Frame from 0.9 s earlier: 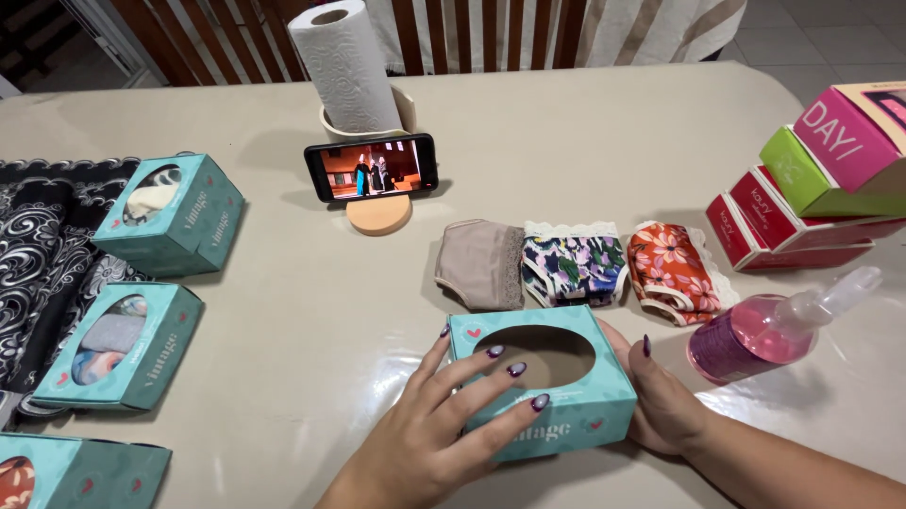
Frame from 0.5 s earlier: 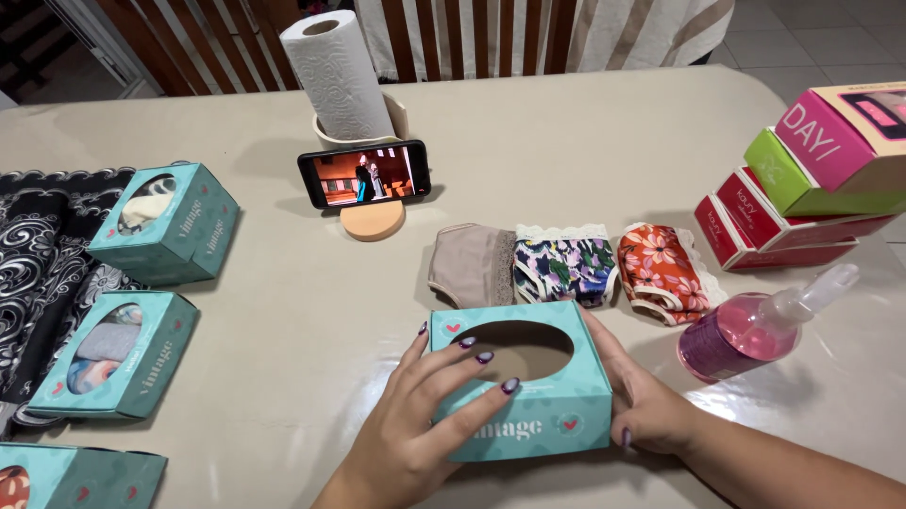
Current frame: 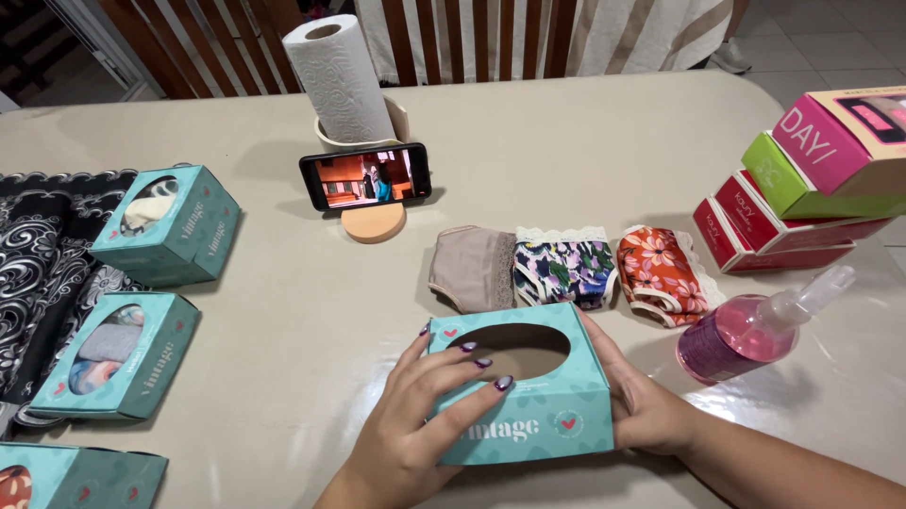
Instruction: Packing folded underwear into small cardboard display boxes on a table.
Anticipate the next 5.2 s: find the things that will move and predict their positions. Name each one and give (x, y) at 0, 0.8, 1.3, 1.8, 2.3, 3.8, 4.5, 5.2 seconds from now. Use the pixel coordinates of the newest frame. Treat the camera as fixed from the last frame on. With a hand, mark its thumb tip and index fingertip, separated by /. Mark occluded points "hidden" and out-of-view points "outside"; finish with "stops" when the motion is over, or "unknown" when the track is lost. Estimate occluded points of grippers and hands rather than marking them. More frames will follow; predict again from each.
empty teal cardboard box with oval window lid: (521, 385) (529, 399) (522, 392) (466, 414) (484, 422) (497, 429) (486, 406) (489, 410)
left hand: (477, 420)/(498, 390) (518, 484)/(502, 403) (485, 461)/(472, 389) (335, 386)/(305, 330) (403, 374)/(402, 376) (459, 402)/(458, 407) (492, 421)/(468, 393) (432, 386)/(441, 402)
right hand: (588, 437)/(575, 312) (575, 420)/(566, 323) (570, 419)/(560, 325) (576, 487)/(539, 356) (589, 508)/(539, 382) (611, 501)/(546, 375) (594, 499)/(550, 366) (587, 486)/(546, 355)

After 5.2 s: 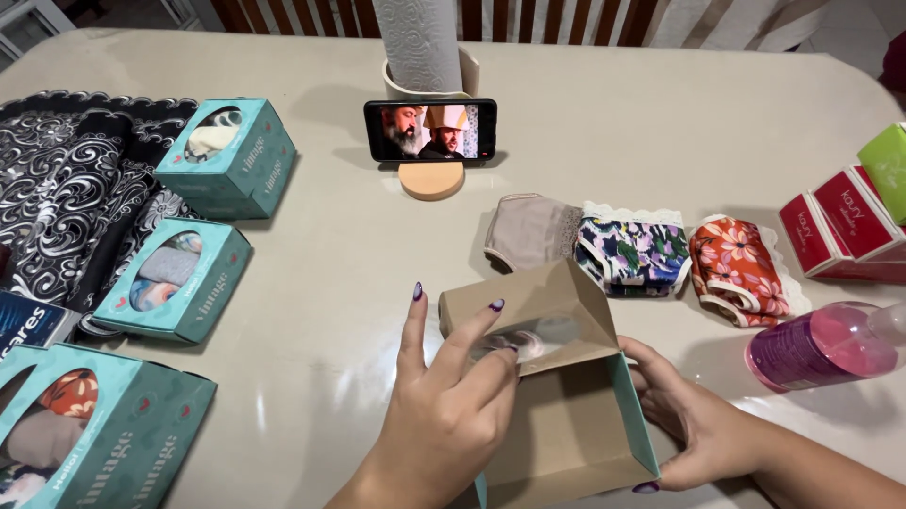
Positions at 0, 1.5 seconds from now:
empty teal cardboard box with oval window lid: (549, 389) (525, 384)
left hand: (504, 356)/(507, 373) (397, 272)/(431, 258)
right hand: (642, 481)/(605, 341) (653, 437)/(599, 349)

